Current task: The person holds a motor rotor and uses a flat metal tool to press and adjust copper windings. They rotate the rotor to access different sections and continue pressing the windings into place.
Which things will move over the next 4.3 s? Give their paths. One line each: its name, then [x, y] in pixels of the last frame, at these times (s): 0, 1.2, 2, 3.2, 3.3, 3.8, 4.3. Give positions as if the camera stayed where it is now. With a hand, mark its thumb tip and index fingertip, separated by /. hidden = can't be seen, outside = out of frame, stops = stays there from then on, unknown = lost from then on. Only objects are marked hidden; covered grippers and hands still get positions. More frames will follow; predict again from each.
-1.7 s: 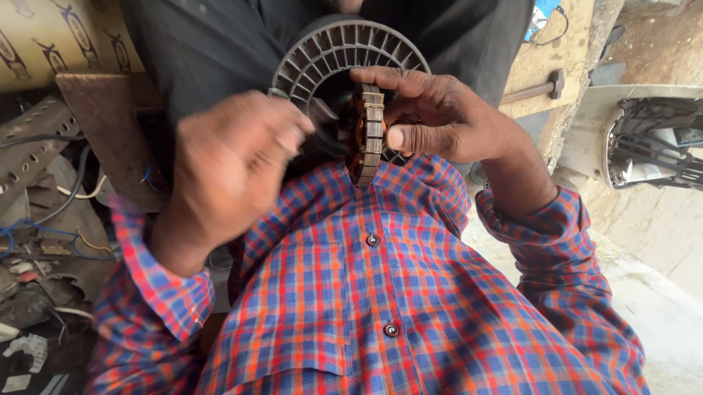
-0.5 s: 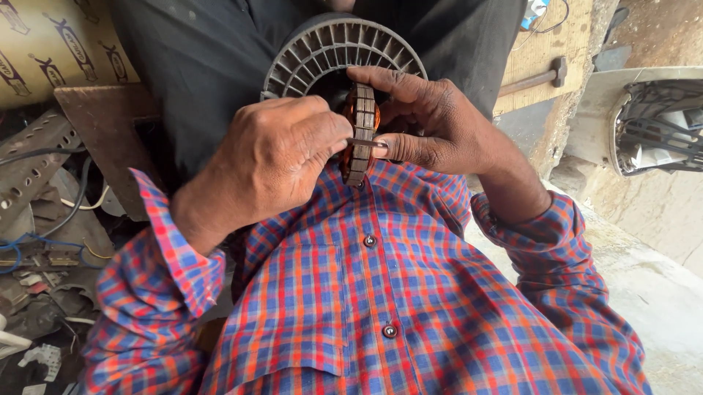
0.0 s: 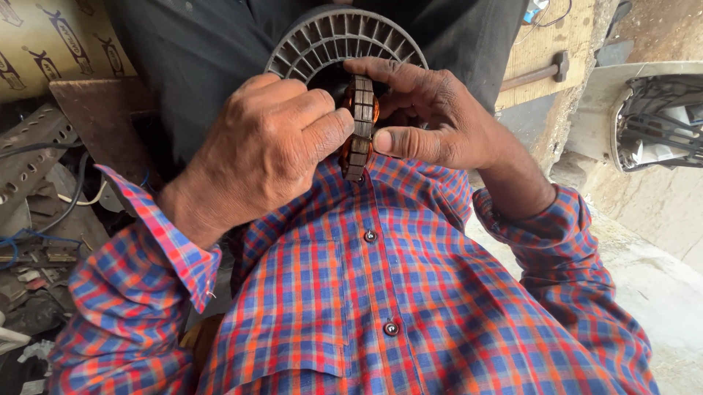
motor rotor with copper windings: [359, 127] [361, 132] [362, 146] [365, 157] stops
flat metal strip tool: hidden [367, 147] hidden [332, 158] [331, 158] [333, 170] hidden
left hand: [335, 118]/[342, 120] [348, 136]/[341, 137] [342, 137]/[337, 144] [352, 175]/[348, 169] [351, 176]/[348, 171] [351, 179]/[344, 181] [336, 162]/[341, 151]
right hand: [380, 145]/[355, 66] [381, 149]/[351, 69] [384, 159]/[352, 85] [384, 181]/[354, 97] [384, 181]/[354, 101] [378, 183]/[352, 107] [378, 175]/[349, 103]

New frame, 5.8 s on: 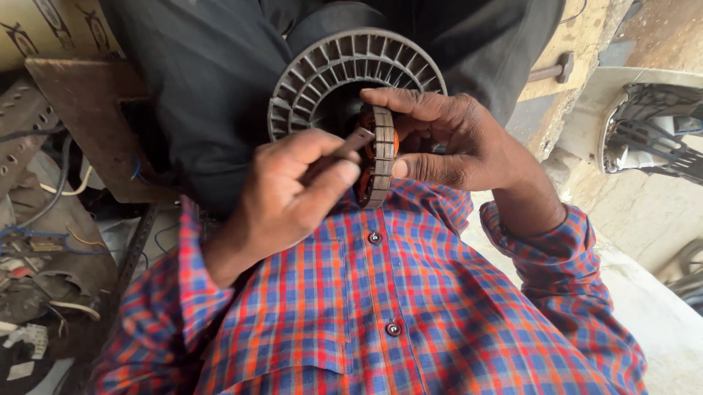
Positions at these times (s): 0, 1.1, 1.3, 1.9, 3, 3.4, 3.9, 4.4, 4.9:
motor rotor with copper windings: [379, 155] [381, 143] [380, 129] [377, 124] [382, 136] [380, 135] [381, 139] stops
flat metal strip tool: [343, 150] [382, 159] [383, 152] hidden [386, 153] [377, 158] [347, 131] [336, 128] [337, 135]
left hand: [352, 161]/[351, 157] [356, 151]/[352, 156] [358, 136]/[349, 146] [350, 129]/[353, 119] [337, 140]/[336, 160] [341, 142]/[338, 158] [361, 152]/[356, 147] [361, 157]/[354, 147] [359, 157]/[351, 151]
right hand: [396, 174]/[366, 94] [399, 166]/[374, 78] [397, 151]/[374, 63] [394, 144]/[369, 56] [407, 138]/[375, 72] [406, 163]/[377, 77] [399, 170]/[373, 75] [397, 174]/[376, 81] [390, 171]/[372, 79]

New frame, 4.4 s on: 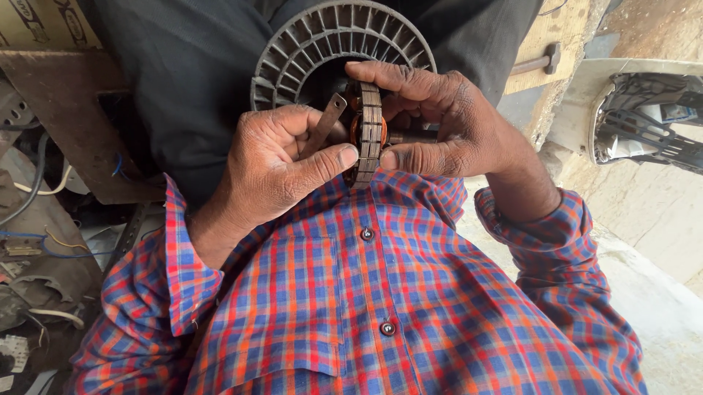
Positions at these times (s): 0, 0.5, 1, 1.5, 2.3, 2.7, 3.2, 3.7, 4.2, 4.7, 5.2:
motor rotor with copper windings: [368, 135] [366, 135] [367, 135] [370, 133] [367, 139] [370, 140] [369, 123] [368, 114] [367, 107] stops
flat metal strip tool: [323, 125] [324, 132] [332, 126] hidden hidden [336, 158] [367, 158] [348, 133] [326, 104] [325, 114] [338, 87]
left hand: [349, 154]/[342, 144] [347, 153]/[339, 148] [344, 145]/[340, 130] [342, 146]/[342, 140] [340, 152]/[334, 151] [328, 160]/[325, 148] [334, 135]/[338, 127] [335, 119]/[335, 112] [307, 111]/[312, 102] [351, 130]/[350, 110] [351, 110]/[344, 115]
right hand: [386, 170]/[360, 74] [380, 167]/[357, 73] [381, 164]/[355, 69] [399, 164]/[359, 70] [386, 170]/[356, 78] [392, 173]/[357, 78] [389, 157]/[360, 56] [386, 152]/[361, 45] [381, 137]/[372, 44] [379, 141]/[365, 44] [383, 126]/[360, 39]

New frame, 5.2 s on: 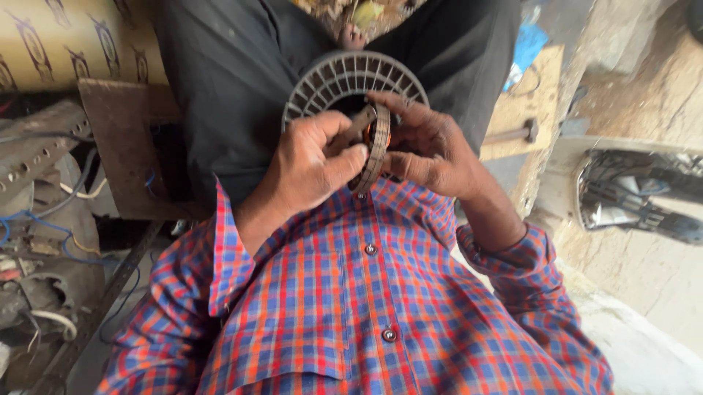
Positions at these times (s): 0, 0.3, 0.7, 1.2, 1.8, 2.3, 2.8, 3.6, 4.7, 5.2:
motor rotor with copper windings: [373, 148] [378, 148] [386, 156] [472, 187] [422, 215] [399, 244] [383, 236] [405, 189] [333, 137] [389, 145]
flat metal strip tool: [351, 129] [350, 134] [364, 154] [330, 106] [295, 119] stops
left hand: [361, 149]/[355, 153] [367, 154]/[358, 159] [373, 165]/[362, 160] [311, 124]/[318, 98] [415, 206]/[432, 172] [411, 220]/[413, 213] [405, 226]/[414, 233] [409, 237]/[420, 173] [244, 129]/[348, 76] [374, 192]/[356, 116]
right hand: [388, 162]/[372, 95] [393, 160]/[375, 98] [412, 173]/[388, 105] [529, 179]/[448, 126] [484, 221]/[399, 168] [435, 227]/[384, 196] [401, 169]/[354, 162] [460, 158]/[399, 151] [502, 102]/[485, 49] [466, 111]/[392, 84]

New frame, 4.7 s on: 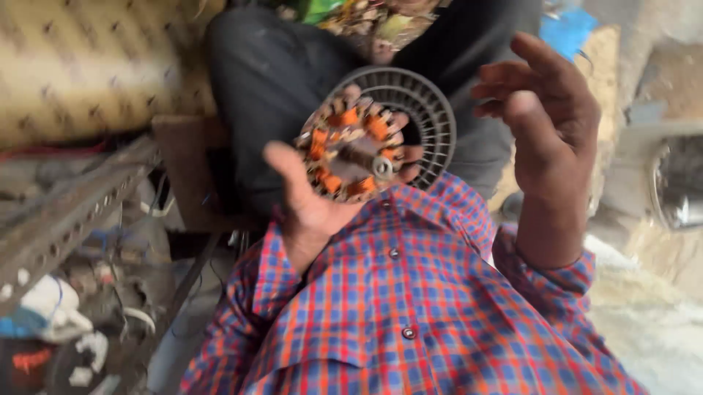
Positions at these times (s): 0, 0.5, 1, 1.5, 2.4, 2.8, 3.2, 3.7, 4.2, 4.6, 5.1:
motor rotor with copper windings: [351, 151] [411, 153] [408, 162] [413, 141] [411, 136] [416, 134] [410, 135] [421, 138] [417, 134] [417, 133] [432, 128]
flat metal strip tool: [317, 139] [317, 139] [317, 139] [317, 139] [317, 139] [317, 139] [317, 139] [317, 139] [317, 139] [317, 139] [329, 127]
left hand: [273, 152]/[362, 95] [393, 199]/[372, 130] [395, 203]/[391, 185] [422, 185]/[415, 168] [424, 180]/[408, 156] [424, 161]/[427, 146] [421, 144]/[416, 144] [365, 157]/[357, 146] [406, 163]/[400, 167] [410, 153]/[407, 152] [327, 114]/[320, 105]
right hand: [514, 103]/[497, 52] [485, 114]/[409, 96] [474, 118]/[402, 122] [478, 114]/[420, 88] [466, 114]/[416, 86] [487, 117]/[425, 79] [474, 121]/[419, 86] [489, 103]/[421, 82] [488, 116]/[424, 77] [480, 114]/[423, 81] [516, 101]/[435, 71]

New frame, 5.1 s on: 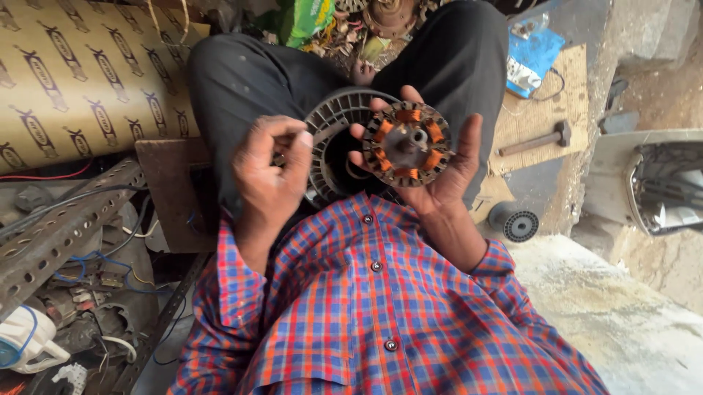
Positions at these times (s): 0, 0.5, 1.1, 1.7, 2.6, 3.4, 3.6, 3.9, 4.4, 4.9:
flat metal strip tool: [307, 144] [308, 138] [368, 152] [372, 139] [385, 190] [396, 175] [394, 179] [402, 184] [411, 212] [393, 199]
left hand: [305, 133]/[298, 124] [293, 151]/[287, 132] [318, 159]/[328, 147] [361, 168]/[343, 139] [345, 179]/[338, 175] [364, 169]/[364, 170] [360, 175]/[361, 179] [360, 192]/[357, 182] [389, 190]/[384, 166] [372, 173]/[368, 170]
right hand: [481, 117]/[406, 90] [504, 113]/[413, 87] [497, 115]/[401, 104] [490, 117]/[389, 109] [482, 111]/[387, 102] [475, 117]/[383, 107] [475, 118]/[382, 107] [479, 119]/[393, 97] [474, 124]/[398, 93] [474, 126]/[397, 94]

